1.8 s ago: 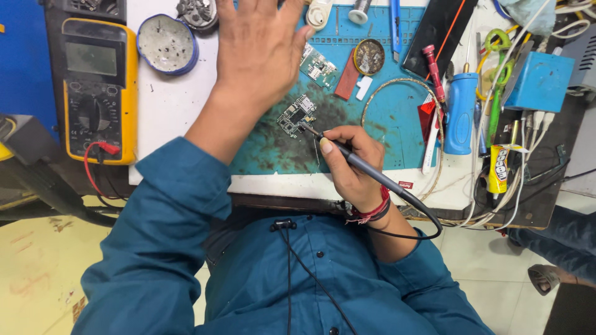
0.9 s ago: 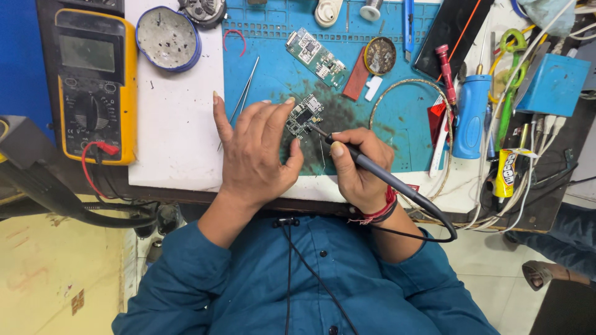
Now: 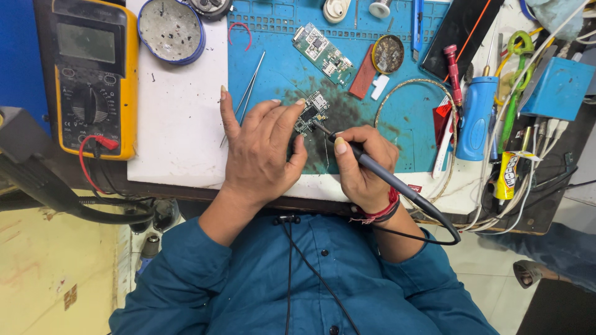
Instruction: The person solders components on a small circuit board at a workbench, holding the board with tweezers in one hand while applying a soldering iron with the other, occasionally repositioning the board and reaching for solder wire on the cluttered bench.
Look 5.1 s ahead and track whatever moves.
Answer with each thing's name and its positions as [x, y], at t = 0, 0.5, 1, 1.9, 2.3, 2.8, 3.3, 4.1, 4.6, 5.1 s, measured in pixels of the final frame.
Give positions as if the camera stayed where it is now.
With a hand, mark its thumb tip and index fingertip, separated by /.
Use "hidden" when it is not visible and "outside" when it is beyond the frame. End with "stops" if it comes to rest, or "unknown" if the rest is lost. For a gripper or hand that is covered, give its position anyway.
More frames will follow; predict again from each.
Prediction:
grey soldering iron: [374, 167] [374, 167] [373, 165] [378, 157] [399, 146] [383, 149] [377, 151] [379, 161] [373, 161] [372, 161]
left hand: [300, 139]/[299, 101] [300, 139]/[301, 103] [299, 139]/[300, 105] [310, 146]/[306, 110] [316, 140]/[311, 90] [310, 143]/[301, 92] stops
right hand: [339, 139]/[342, 139] [338, 138]/[341, 137] [338, 137]/[342, 135] [354, 130]/[366, 114] [377, 132]/[373, 119] [347, 124]/[347, 123] [339, 127]/[342, 127] [345, 136]/[347, 137] [336, 134]/[341, 135] [335, 132]/[341, 135]

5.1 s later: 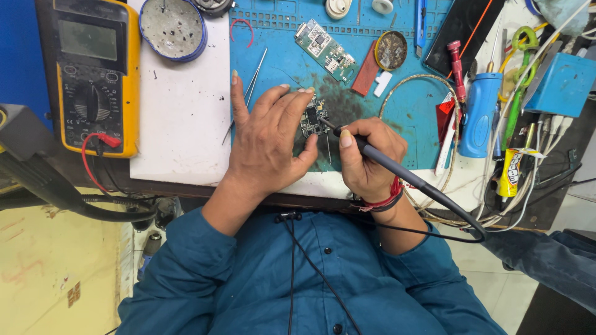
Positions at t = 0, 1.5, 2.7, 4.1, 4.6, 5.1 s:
grey soldering iron: [380, 158] [381, 159] [381, 116] [587, 57] [547, 33] [543, 37]
long green circuit board: [325, 49] [325, 49] [341, 32] stops
small round flux tin: [391, 50] [391, 50] [423, 22] stops
flat reddish-brown block: [365, 73] [365, 73] [404, 39] stops
left hand: [316, 139]/[309, 90] [315, 140]/[309, 97] [310, 146]/[305, 111] [313, 148]/[312, 115] [312, 148]/[310, 114] unknown
right hand: [343, 129]/[349, 132] [344, 131]/[348, 134] [362, 88]/[379, 55] outside [554, 20]/[575, 1] [538, 30]/[570, 5]

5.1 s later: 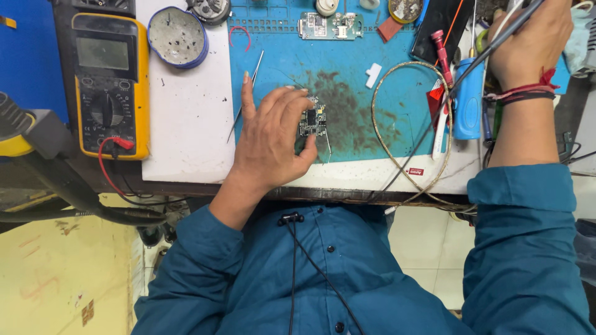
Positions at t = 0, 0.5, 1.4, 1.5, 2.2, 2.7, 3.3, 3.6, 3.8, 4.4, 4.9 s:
grey soldering iron: [520, 21] [515, 18] [573, 25] [587, 38] [371, 118] [444, 152] [378, 159] [373, 160] [371, 161] [371, 160] [376, 155]
small dark circuit board: [313, 117] [313, 116] hidden hidden [327, 95] [329, 102] [313, 116] stops
circuit board with silver shields: hidden hidden hidden [331, 18] [323, 28] stops
right hand: [514, 16]/outside [499, 20]/[519, 5] [557, 10]/outside [556, 18]/outside [355, 111]/[384, 103] [438, 125]/[436, 111] [347, 138]/[354, 131] [341, 139]/[348, 136] [338, 139]/[344, 137] [337, 139]/[343, 135] [350, 136]/[358, 132]

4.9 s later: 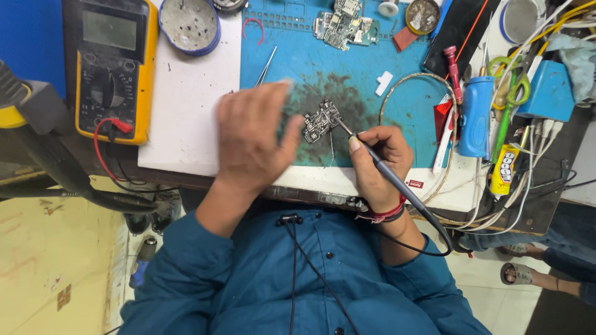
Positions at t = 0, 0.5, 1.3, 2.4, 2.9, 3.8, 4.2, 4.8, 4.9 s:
grey soldering iron: [379, 164] [378, 166] [342, 158] [367, 158] [376, 167] [367, 168] [366, 170] [361, 175] [361, 175]
metal tweezers: [264, 71] [250, 81] [138, 40] [215, 88] [281, 117] stops
left hand: [297, 123]/[287, 81] [248, 100]/[241, 96] [165, 30]/[155, 19] [240, 86]/[235, 80] [298, 121]/[298, 115] stops
right hand: [355, 141]/[363, 138] [353, 134]/[351, 119] [320, 142]/[336, 112] [346, 136]/[369, 109] [346, 143]/[349, 140] [336, 144]/[342, 142] [334, 145]/[340, 141] [331, 149]/[337, 146] [331, 149]/[337, 145]

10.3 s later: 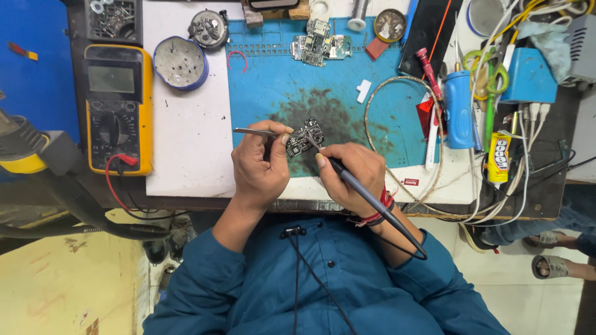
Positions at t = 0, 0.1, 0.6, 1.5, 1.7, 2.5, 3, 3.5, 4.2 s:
grey soldering iron: [352, 181] [352, 180] [351, 176] [360, 169] [358, 171] [356, 174] stops
right hand: [320, 156]/[325, 153] [320, 155]/[325, 152] [320, 153]/[324, 150] [326, 148]/[333, 140] [326, 149]/[331, 147] [323, 150]/[329, 149] [322, 151]/[327, 151] [321, 151]/[326, 149] [325, 152]/[330, 153]

